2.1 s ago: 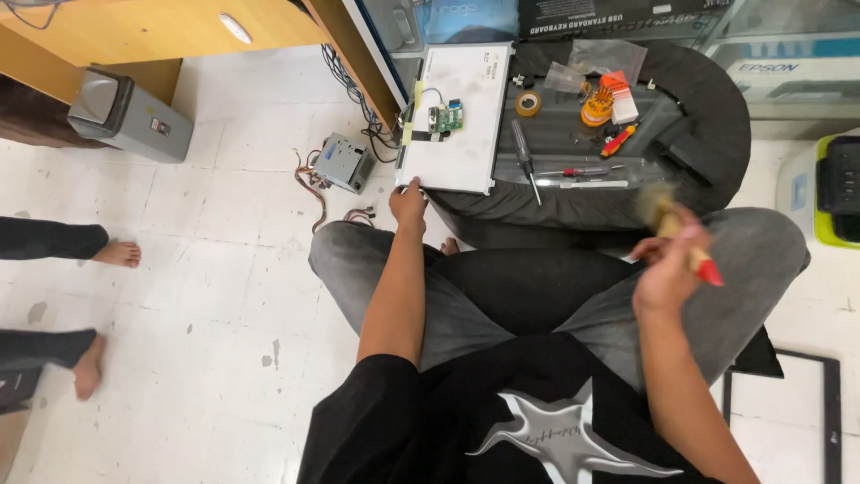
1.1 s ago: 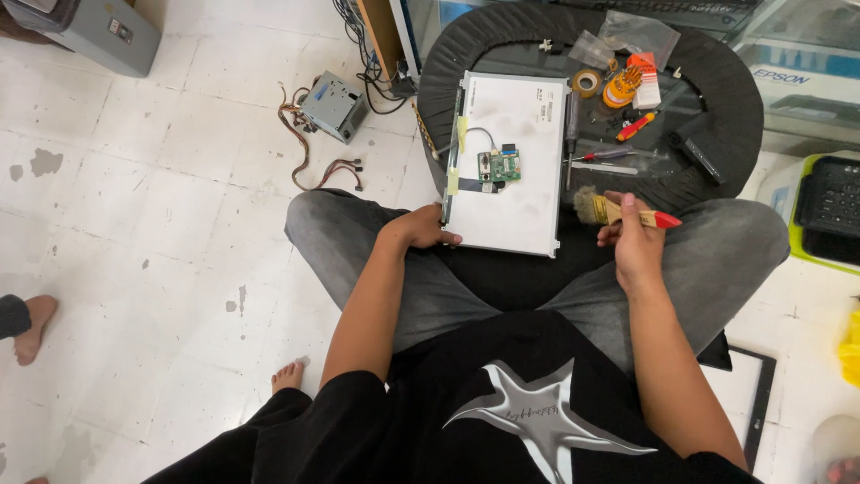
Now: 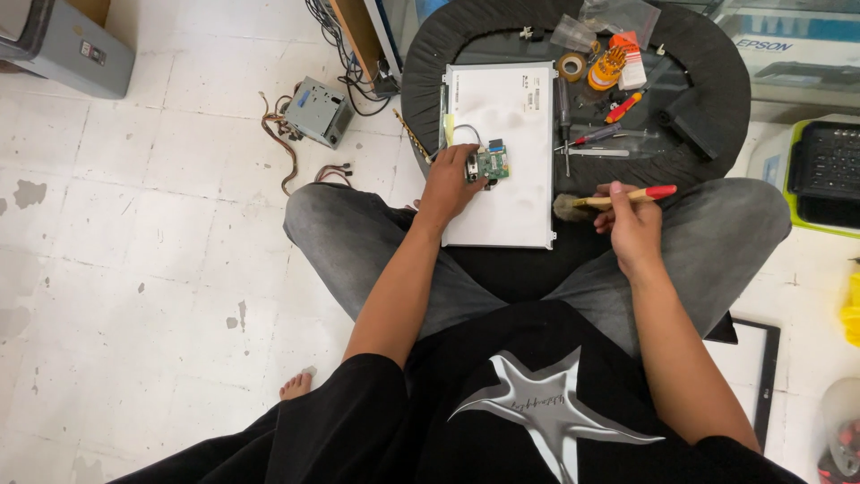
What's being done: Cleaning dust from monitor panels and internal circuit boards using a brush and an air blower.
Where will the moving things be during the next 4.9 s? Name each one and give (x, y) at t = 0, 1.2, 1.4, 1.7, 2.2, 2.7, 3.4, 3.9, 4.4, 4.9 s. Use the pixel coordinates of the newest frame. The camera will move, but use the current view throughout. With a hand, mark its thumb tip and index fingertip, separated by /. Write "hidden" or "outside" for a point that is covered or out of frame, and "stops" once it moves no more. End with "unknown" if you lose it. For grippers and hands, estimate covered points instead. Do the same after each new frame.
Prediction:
wooden brush with red tip: (611, 200) (543, 159) (539, 201) (487, 210) (508, 222) (473, 204) (543, 184) (550, 158) (582, 158) (548, 200)
green controller circuit board: (489, 164) (480, 147) (477, 147) (480, 147) (481, 149) (482, 142) (482, 148) (479, 153) (482, 163) (481, 161)
left hand: (484, 180)/(476, 146) (456, 146)/(441, 131) (455, 147)/(440, 133) (458, 148)/(444, 135) (459, 147)/(445, 136) (461, 136)/(447, 124) (463, 144)/(449, 130) (459, 155)/(446, 140) (461, 165)/(449, 152) (438, 160)/(423, 158)
right hand: (617, 184)/(600, 188) (549, 164)/(560, 150) (539, 198)/(544, 186) (493, 215)/(496, 197) (511, 217)/(507, 209) (474, 209)/(468, 197) (552, 180)/(556, 163) (559, 152)/(570, 143) (596, 148)/(604, 129) (560, 185)/(556, 158)

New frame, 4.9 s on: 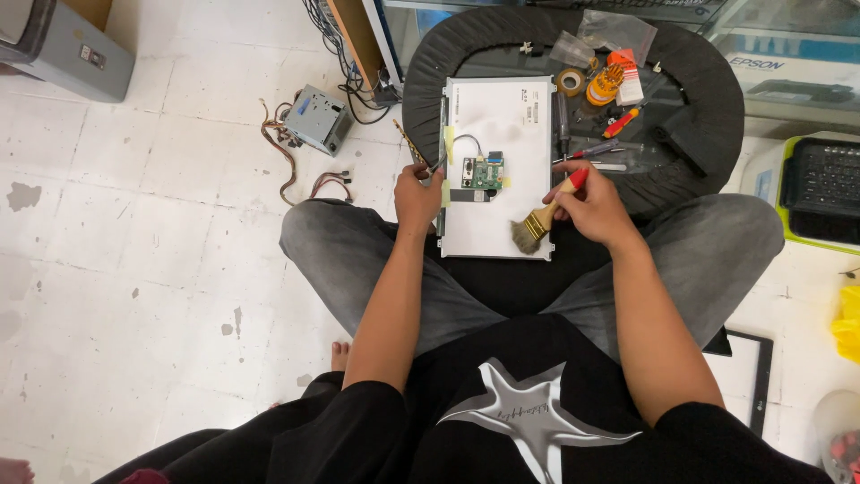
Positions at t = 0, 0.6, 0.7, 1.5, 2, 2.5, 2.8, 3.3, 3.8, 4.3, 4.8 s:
wooden brush with red tip: (548, 212) (545, 210) (545, 210) (537, 120) (523, 79) (477, 95) (476, 88) (458, 77) (471, 56) (488, 102) (485, 101)
narrow button strip board: (411, 145) (410, 145) (410, 145) (409, 144) (407, 142) (412, 138) (420, 126) stops
right hand: (561, 198)/(557, 171) (558, 194)/(552, 173) (558, 195)/(552, 174) (540, 105)/(536, 104) (529, 62)/(525, 56) (483, 73)/(481, 68) (481, 70)/(479, 63) (469, 71)/(460, 63) (478, 49)/(475, 41) (489, 76)/(492, 72) (484, 78)/(487, 74)

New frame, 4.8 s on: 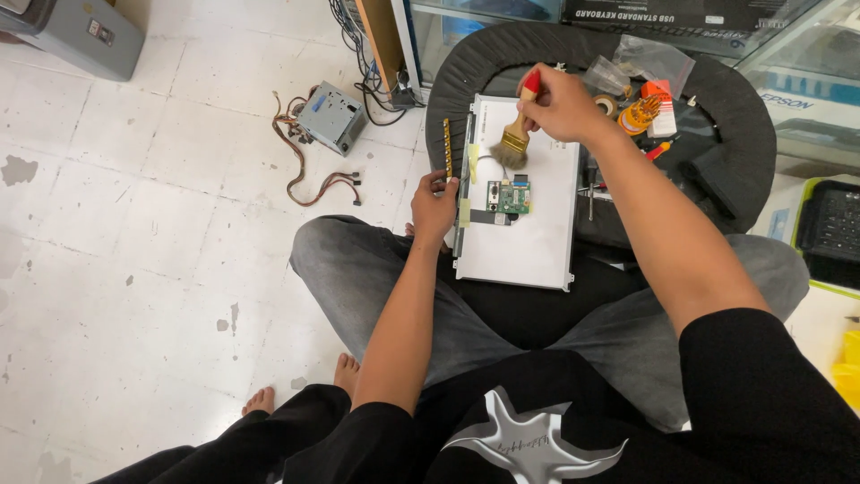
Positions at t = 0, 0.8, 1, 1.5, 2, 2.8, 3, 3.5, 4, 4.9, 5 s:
LCD monitor panel: (519, 192) (519, 192) (519, 192) (519, 192) (519, 192) (519, 192) (519, 192) (520, 189) (525, 189) (455, 99) (460, 123)
wooden brush with red tip: (519, 125) (529, 76) (543, 103) (569, 128) (537, 129) (583, 135) (613, 126) (613, 186) (695, 166) (707, 162) (702, 163)
narrow button strip board: (447, 148) (448, 150) (450, 148) (451, 149) (450, 151) (451, 149) (452, 149) (458, 155) (458, 155) (573, 123) (567, 126)
left hand: (453, 178)/(445, 173) (452, 179)/(445, 174) (455, 178)/(447, 173) (457, 180)/(447, 176) (457, 181)/(446, 177) (463, 182)/(445, 174) (466, 187)/(448, 177) (512, 313)/(533, 261) (527, 283)/(542, 259) (383, 187)/(393, 181) (391, 195)/(393, 186)
right hand: (520, 102)/(524, 98) (538, 63)/(539, 53) (550, 79)/(555, 71) (578, 108)/(577, 101) (547, 108)/(551, 101) (596, 123)/(598, 103) (625, 124)/(630, 108) (626, 180)/(630, 163) (716, 161)/(735, 150) (737, 159)/(748, 159) (732, 160)/(744, 159)

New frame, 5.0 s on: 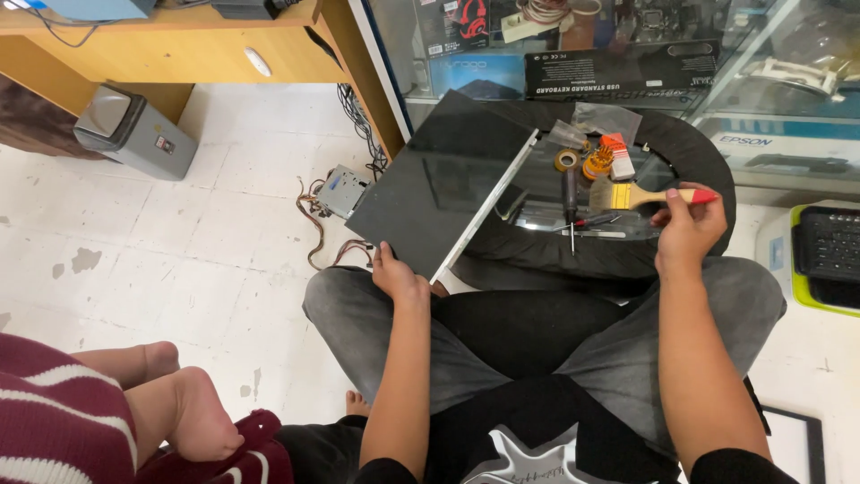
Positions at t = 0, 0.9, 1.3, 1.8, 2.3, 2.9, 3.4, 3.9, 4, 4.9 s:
LCD monitor panel: (443, 186) (443, 196) (439, 183) (432, 153) (437, 152) (447, 185) stops
wooden brush with red tip: (648, 196) (597, 209) (598, 209) (605, 207) (538, 255) (486, 238) (501, 241) (536, 199) (541, 176) (434, 230)
narrow button strip board: (529, 177) (516, 192) (513, 178) hidden hidden (513, 177) stops
left hand: (383, 246)/(385, 240) (402, 251)/(396, 255) (401, 222)/(392, 225) (404, 155)/(388, 163) (415, 154)/(401, 164) (420, 223)/(412, 220) (420, 243)/(414, 243) (412, 240)/(409, 244) (410, 237)/(410, 242) (367, 246)/(398, 230)
right hand: (672, 190)/(681, 189) (615, 198)/(626, 189) (616, 198)/(628, 189) (625, 197)/(637, 189) (524, 218)/(522, 210) (493, 181)/(483, 193) (500, 197)/(502, 201) (562, 162)/(543, 169) (571, 146)/(548, 152) (432, 208)/(435, 219)

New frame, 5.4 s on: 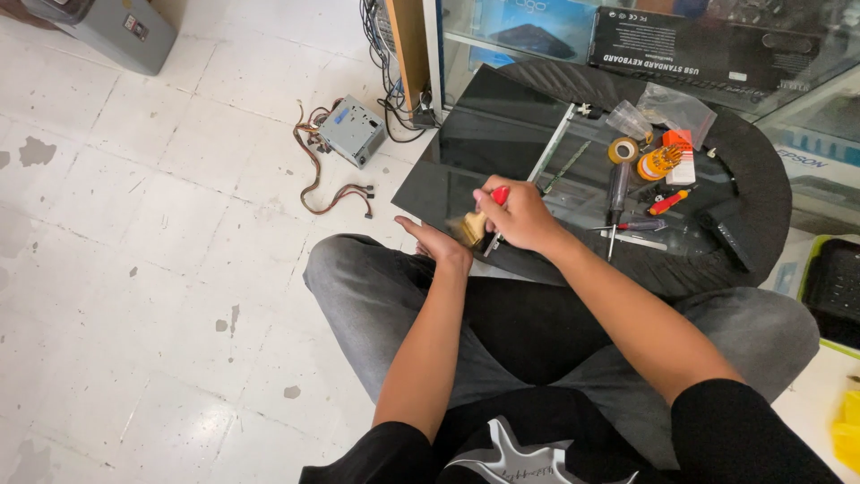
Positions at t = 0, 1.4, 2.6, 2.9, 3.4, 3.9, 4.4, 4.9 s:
wooden brush with red tip: (478, 218) (513, 120) (472, 120) (442, 127) (449, 149) (513, 184) (495, 166) (431, 196)
left hand: (398, 222)/(410, 229) (394, 233)/(416, 227) (390, 223)/(402, 218) (388, 210)/(398, 219) (386, 209)/(397, 230) (389, 232)/(406, 214) stops
right hand: (477, 194)/(478, 204) (527, 102)/(521, 106) (470, 128)/(472, 128) (447, 129)/(445, 131) (448, 158)/(448, 153) (514, 174)/(517, 176) (501, 147)/(503, 157) (438, 180)/(433, 185)

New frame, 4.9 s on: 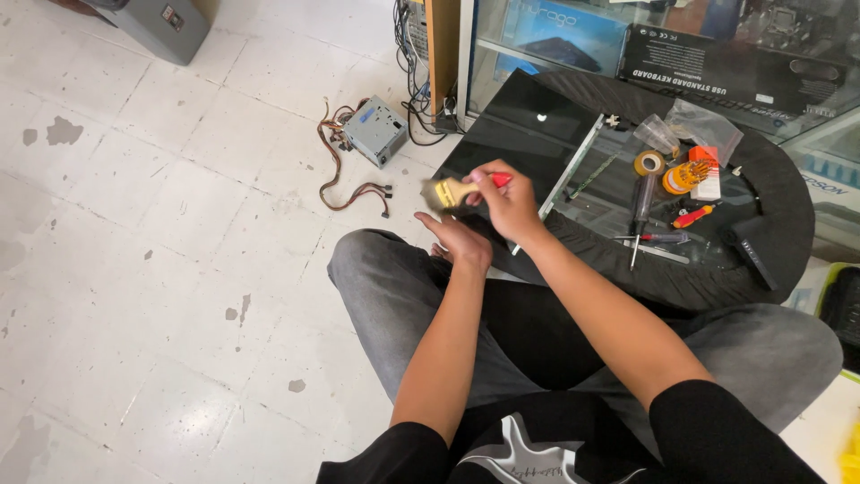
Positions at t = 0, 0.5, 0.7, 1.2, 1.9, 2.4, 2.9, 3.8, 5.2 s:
wooden brush with red tip: (464, 188) (474, 204) (514, 187) (570, 187) (562, 118) (518, 156) (508, 111) (520, 118) (580, 310)
left hand: (412, 225)/(429, 212) (416, 212)/(433, 247) (414, 218)/(433, 212) (415, 224)/(432, 212) (419, 226)/(433, 215) (416, 224)/(431, 218) (416, 225)/(429, 216) (417, 223)/(432, 212) (492, 204)/(456, 202)
right hand: (473, 173)/(466, 178) (485, 195)/(480, 192) (528, 183)/(523, 181) (583, 173)/(579, 170) (554, 127)/(557, 126) (534, 137)/(528, 140) (502, 119)/(504, 115) (511, 133)/(514, 129) (568, 285)/(566, 278)

